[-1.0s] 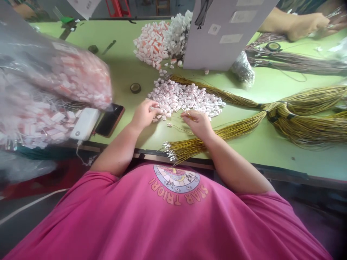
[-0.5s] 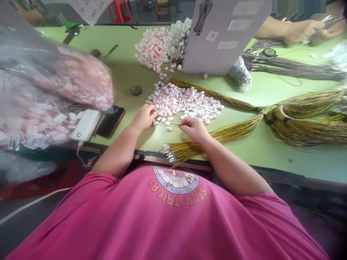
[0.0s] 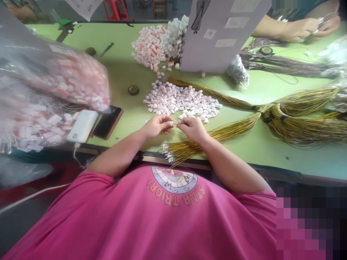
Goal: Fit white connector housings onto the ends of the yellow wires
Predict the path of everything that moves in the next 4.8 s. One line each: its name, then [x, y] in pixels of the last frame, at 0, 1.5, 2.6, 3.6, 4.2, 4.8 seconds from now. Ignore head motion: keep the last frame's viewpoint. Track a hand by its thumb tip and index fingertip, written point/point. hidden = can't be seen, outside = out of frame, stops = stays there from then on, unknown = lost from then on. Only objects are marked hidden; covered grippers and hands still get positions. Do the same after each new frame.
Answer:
white connector housing: hidden [150, 111] [174, 126] hidden hidden hidden
white connector housing: hidden hidden hidden [163, 118] [173, 123] [175, 128]
left hand: [175, 124]/[172, 123] [150, 113]/[151, 112] [178, 129]/[175, 126] [165, 121]/[164, 122] [174, 125]/[172, 121] [179, 129]/[176, 126]

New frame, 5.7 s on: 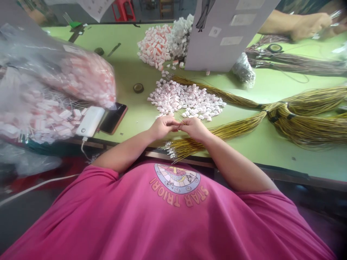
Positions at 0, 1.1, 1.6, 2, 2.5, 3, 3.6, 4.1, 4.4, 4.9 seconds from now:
bunch of yellow wires: [182, 125] [182, 122] [181, 124] [180, 125] [179, 137] [177, 136] [181, 122] [187, 118] [188, 118] [187, 120]
white connector housing: hidden [172, 119] [173, 121] [176, 125] hidden hidden hidden hidden hidden hidden
left hand: [181, 129]/[181, 127] [174, 121]/[172, 117] [176, 125]/[173, 119] [180, 130]/[177, 125] [154, 123]/[153, 116] [157, 121]/[158, 119] [174, 141]/[178, 142] [177, 124]/[178, 120] [176, 120]/[175, 117] [177, 123]/[175, 120]
right hand: [176, 127]/[178, 131] [181, 123]/[180, 127] [179, 125]/[180, 130] [177, 127]/[177, 131] [181, 136]/[178, 137] [182, 140]/[180, 141] [179, 126]/[176, 129] [182, 124]/[182, 125] [183, 122]/[185, 125] [182, 123]/[188, 127]

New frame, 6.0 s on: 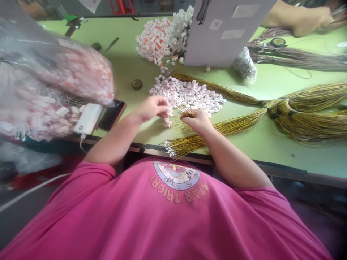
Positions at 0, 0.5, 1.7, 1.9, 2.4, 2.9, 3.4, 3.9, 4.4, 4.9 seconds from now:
white connector housing: [168, 108] [174, 113] hidden hidden hidden hidden hidden hidden hidden hidden
white connector housing: hidden hidden hidden hidden [169, 110] [175, 114] [177, 116] [177, 116] [176, 117] [178, 116]
left hand: [169, 109]/[168, 108] [174, 115]/[174, 112] [158, 106]/[158, 101] [150, 101]/[153, 98] [169, 112]/[168, 110] [176, 116]/[174, 113] [178, 117]/[176, 114] [178, 117]/[176, 115] [180, 120]/[177, 120] [179, 117]/[177, 117]

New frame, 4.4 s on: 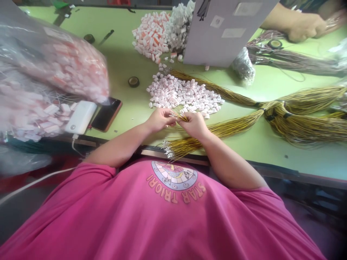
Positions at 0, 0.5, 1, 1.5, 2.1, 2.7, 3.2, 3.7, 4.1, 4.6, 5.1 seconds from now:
bunch of yellow wires: [182, 118] [185, 117] [184, 118] [175, 127] [174, 128] [185, 114] [182, 116] [184, 115] [184, 116] [188, 114] [188, 113]
white connector housing: hidden hidden hidden hidden [158, 102] [174, 113] [174, 116] hidden hidden hidden hidden
left hand: [179, 121]/[176, 120] [177, 118]/[176, 117] [180, 120]/[177, 121] [147, 107]/[147, 103] [160, 105]/[161, 102] [176, 116]/[173, 112] [178, 118]/[174, 117] [173, 119]/[172, 117] [152, 103]/[154, 102] [173, 115]/[174, 108] [175, 117]/[174, 112]
right hand: [179, 121]/[183, 125] [180, 120]/[185, 124] [178, 121]/[181, 125] [177, 131]/[175, 134] [174, 132]/[173, 133] [178, 117]/[182, 121] [177, 118]/[183, 122] [179, 118]/[183, 123] [180, 119]/[185, 123] [181, 115]/[188, 121] [182, 116]/[190, 121]

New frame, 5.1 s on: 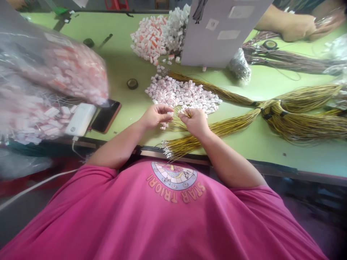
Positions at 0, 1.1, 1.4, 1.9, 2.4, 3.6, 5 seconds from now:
white connector housing: hidden hidden [157, 103] [173, 115] [173, 115] hidden hidden
left hand: [173, 117]/[172, 113] [153, 105]/[153, 102] [158, 106]/[157, 102] [176, 118]/[174, 114] [176, 118]/[173, 115] [156, 110]/[156, 107] [173, 116]/[173, 113]
right hand: [181, 116]/[188, 121] [180, 116]/[179, 118] [179, 117]/[181, 122] [179, 117]/[181, 121] [181, 118]/[187, 123] [179, 119]/[178, 120] [180, 119]/[177, 124]

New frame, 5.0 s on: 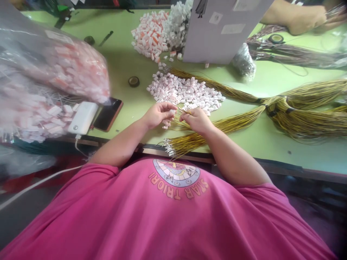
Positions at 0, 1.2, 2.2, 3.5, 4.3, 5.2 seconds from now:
left hand: [176, 114]/[175, 110] [155, 102]/[156, 100] [178, 116]/[177, 111] [180, 116]/[179, 114] [155, 112]/[157, 109] [178, 111]/[178, 107]
right hand: [182, 117]/[180, 122] [183, 115]/[182, 115] [185, 116]/[184, 117] [180, 115]/[183, 119] [182, 117]/[180, 115] [185, 113]/[185, 115]

